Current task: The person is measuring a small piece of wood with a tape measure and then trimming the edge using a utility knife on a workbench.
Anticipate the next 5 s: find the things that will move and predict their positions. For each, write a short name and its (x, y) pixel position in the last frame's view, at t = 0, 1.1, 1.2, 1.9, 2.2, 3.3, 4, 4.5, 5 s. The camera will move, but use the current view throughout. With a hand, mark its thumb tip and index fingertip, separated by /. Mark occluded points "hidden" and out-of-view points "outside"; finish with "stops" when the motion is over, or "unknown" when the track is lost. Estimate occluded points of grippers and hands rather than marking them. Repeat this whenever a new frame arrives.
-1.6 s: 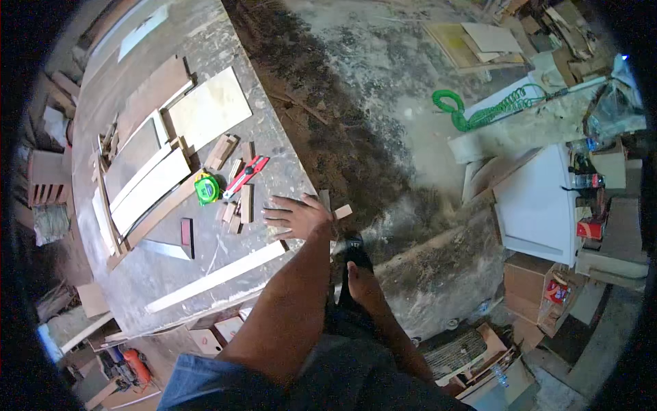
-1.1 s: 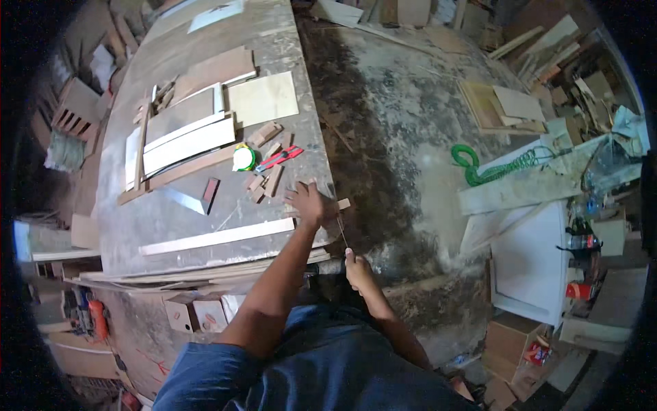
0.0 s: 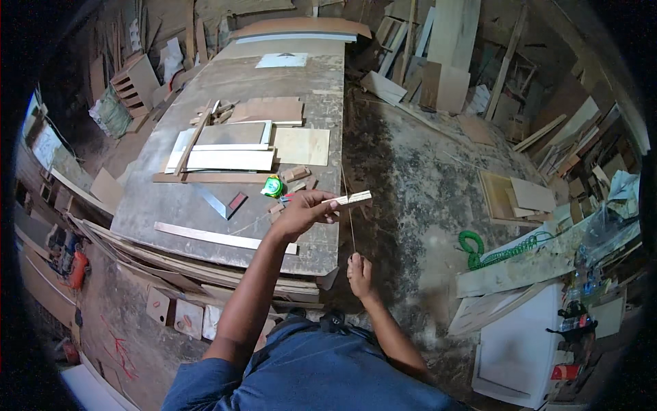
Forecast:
small wooden block: (347, 199) (345, 199) (344, 198) (344, 200) (342, 208) (352, 223) (352, 215) (347, 208) (340, 203)
hand saw with black handle: (351, 228) (350, 227) (349, 226) (344, 225) (343, 234) (356, 234) (367, 244) stops
left hand: (334, 203)/(340, 204) (336, 212)/(341, 194) (336, 213)/(341, 194) (331, 201)/(335, 206) (323, 194)/(328, 214) (337, 212)/(335, 230) (343, 222)/(340, 223) (338, 217)/(333, 205) (330, 212)/(324, 201)
right hand: (356, 254)/(351, 269) (357, 258)/(351, 273) (356, 257)/(350, 273) (349, 257)/(344, 273) (348, 258)/(341, 276) (357, 270)/(347, 286) (365, 267)/(358, 280) (371, 270)/(363, 274) (374, 274)/(367, 280)

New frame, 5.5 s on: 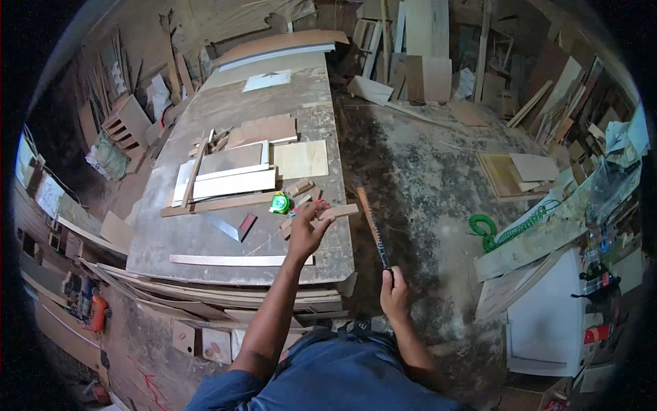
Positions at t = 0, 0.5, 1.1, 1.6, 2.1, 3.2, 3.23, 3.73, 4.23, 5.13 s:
small wooden block: (338, 212) (345, 208) (359, 214) (360, 215) (360, 216) (354, 253) (355, 254) (356, 248) (349, 246) (358, 247)
hand saw with black handle: (376, 234) (382, 242) (361, 232) (362, 231) (361, 232) (356, 276) (357, 277) (355, 272) (347, 271) (354, 266)
left hand: (331, 220)/(325, 208) (328, 210)/(332, 220) (341, 211)/(343, 226) (345, 212)/(345, 228) (343, 214)/(342, 227) (345, 248)/(340, 257) (344, 249)/(339, 257) (341, 238)/(326, 233) (333, 231)/(308, 230) (337, 229)/(313, 228)
right hand: (385, 272)/(385, 275) (383, 274)/(380, 282) (374, 265)/(370, 282) (374, 265)/(371, 282) (372, 265)/(370, 282) (358, 289)/(356, 302) (356, 290)/(355, 303) (355, 281)/(353, 293) stops

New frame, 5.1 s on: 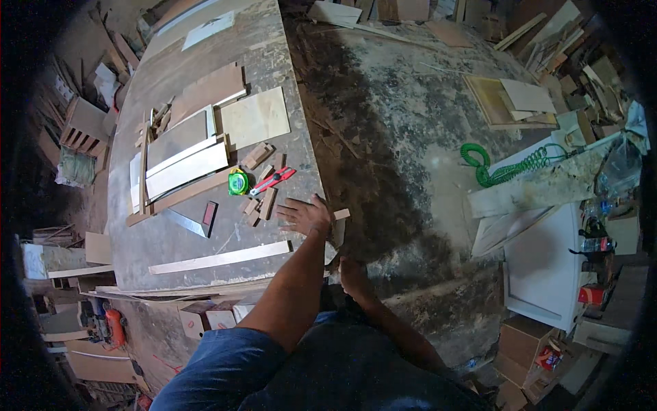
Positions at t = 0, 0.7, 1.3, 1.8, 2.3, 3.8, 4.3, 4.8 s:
right hand: (340, 260)/(337, 267) (335, 269)/(344, 264) (340, 280)/(343, 274) (336, 269)/(341, 260) (342, 280)/(350, 275) (339, 273)/(345, 273) (334, 272)/(339, 275) (345, 275)/(349, 273)

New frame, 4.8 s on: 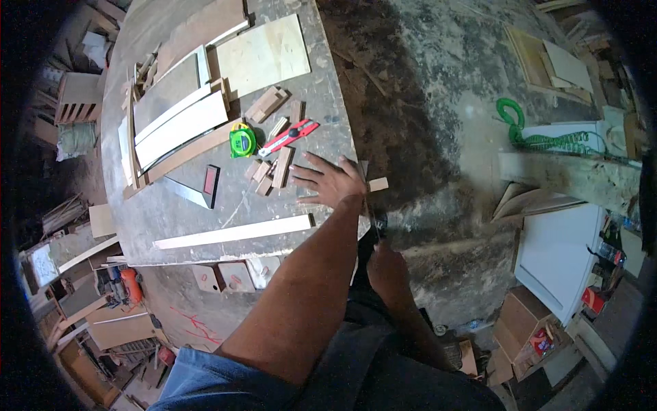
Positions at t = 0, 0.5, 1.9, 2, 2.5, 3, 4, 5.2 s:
hand saw with black handle: (371, 211) (368, 213) hidden hidden hidden (371, 195) (368, 211) (365, 219)
right hand: (374, 256)/(378, 251) (377, 265)/(380, 258) (354, 219)/(357, 207) (361, 227)/(362, 216) (372, 238)/(375, 231) (366, 219)/(368, 205) (369, 257)/(375, 243) (368, 259)/(375, 250)

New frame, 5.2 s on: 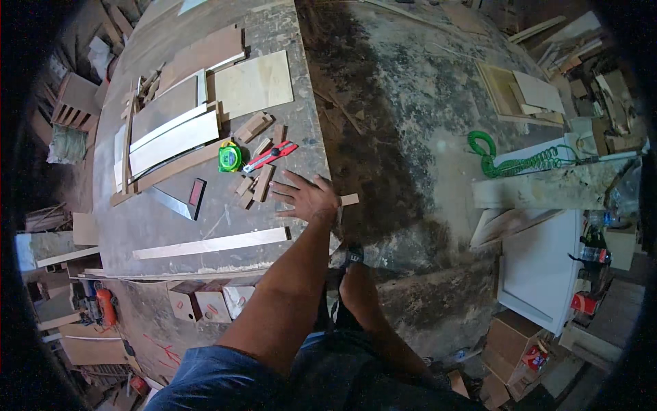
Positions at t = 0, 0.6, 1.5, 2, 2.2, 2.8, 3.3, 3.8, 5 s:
small wooden block: (348, 200) (343, 198) (322, 217) (329, 235) (319, 256) (312, 305) (348, 309) (398, 305) (317, 219)
hand saw with black handle: (342, 236) (336, 219) (335, 230) (340, 252) (334, 266) (327, 294) (356, 309) (391, 283) (343, 209)
left hand: (316, 178)/(283, 173) (312, 177)/(281, 172) (315, 226)/(309, 218) (319, 249)/(313, 240) (311, 266)/(306, 262) (311, 317)/(309, 300) (346, 320)/(343, 299) (400, 313)/(396, 296) (317, 225)/(322, 219)
right hand: (345, 275)/(352, 267) (336, 237)/(343, 242) (336, 248)/(341, 246) (343, 266)/(348, 260) (335, 282)/(340, 272) (329, 317)/(338, 297) (356, 329)/(365, 307) (406, 307)/(400, 311) (350, 257)/(343, 269)

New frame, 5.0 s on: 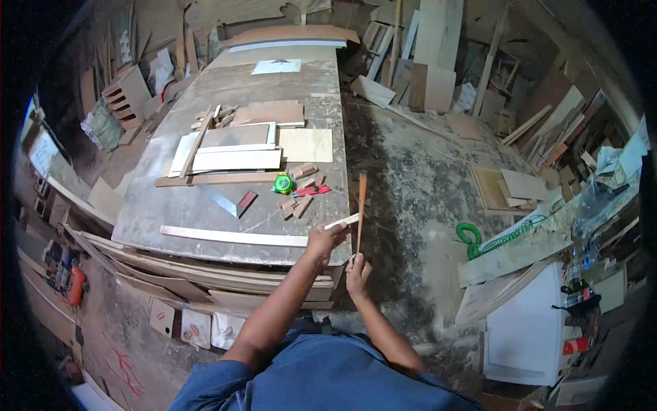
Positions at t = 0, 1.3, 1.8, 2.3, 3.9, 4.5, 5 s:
hand saw with black handle: (360, 218) (371, 208) stops
left hand: (342, 225)/(344, 226) (337, 218)/(320, 209) (334, 206)/(304, 207) (337, 203)/(304, 206) (342, 205)/(307, 200) (342, 207)/(308, 201) unknown
right hand: (360, 253)/(352, 266) (359, 226)/(358, 230) stops

